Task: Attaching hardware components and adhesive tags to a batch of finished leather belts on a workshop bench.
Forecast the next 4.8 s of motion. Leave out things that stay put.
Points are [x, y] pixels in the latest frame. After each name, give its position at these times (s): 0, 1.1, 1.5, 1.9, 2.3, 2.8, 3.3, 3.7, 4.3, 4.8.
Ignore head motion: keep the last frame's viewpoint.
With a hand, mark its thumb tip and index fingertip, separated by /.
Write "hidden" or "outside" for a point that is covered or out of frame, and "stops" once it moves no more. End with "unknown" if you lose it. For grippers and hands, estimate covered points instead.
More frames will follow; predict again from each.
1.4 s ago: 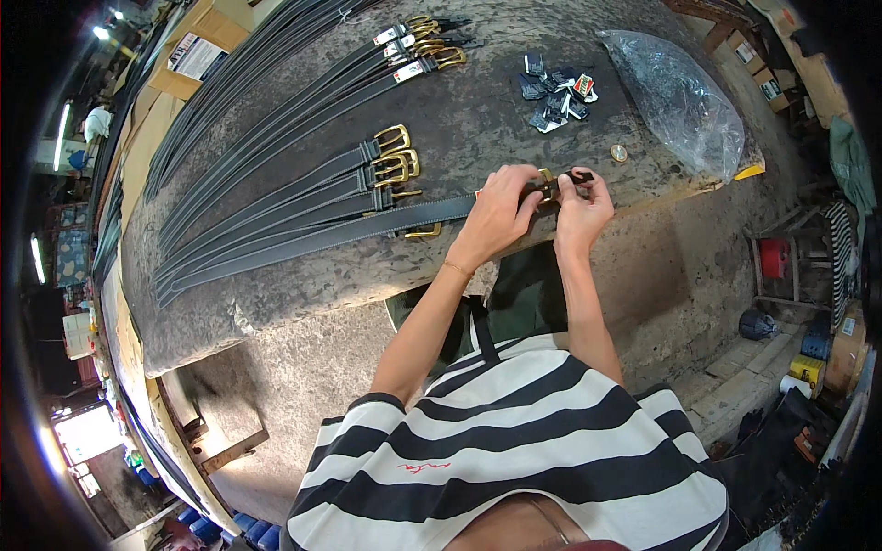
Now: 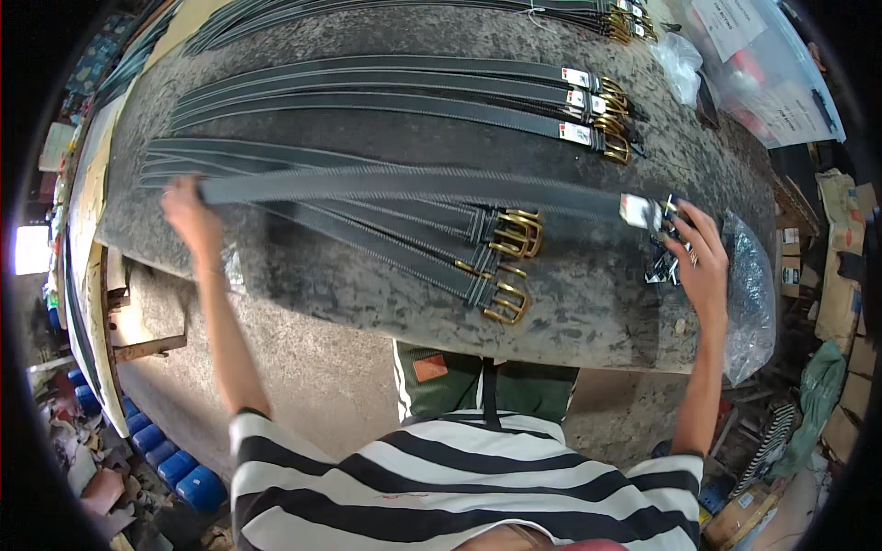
grey leather belt with brass buckle: [427, 183] [435, 115] stops
grey leather belt with brass buckle: [356, 238] [407, 259] [414, 261] [431, 284] [415, 282] [452, 299] [474, 309] [477, 311] [495, 322] [478, 324]
left hand: [198, 194]/[199, 174] [506, 332]/[520, 314] [544, 334]/[550, 330] [643, 241]/[654, 209] [483, 287]/[478, 276] [536, 310]/[543, 304] [549, 312]/[558, 301] [565, 339]/[583, 328] [577, 332]/[577, 325] [578, 335]/[584, 325]
right hand: [670, 243]/[678, 221] [604, 310]/[614, 301] [634, 188]/[636, 179] [672, 204]/[668, 194] [524, 302]/[527, 293] [591, 342]/[599, 328] [600, 318]/[599, 304] [590, 335]/[594, 331] [578, 342]/[572, 328] [569, 342]/[573, 342]

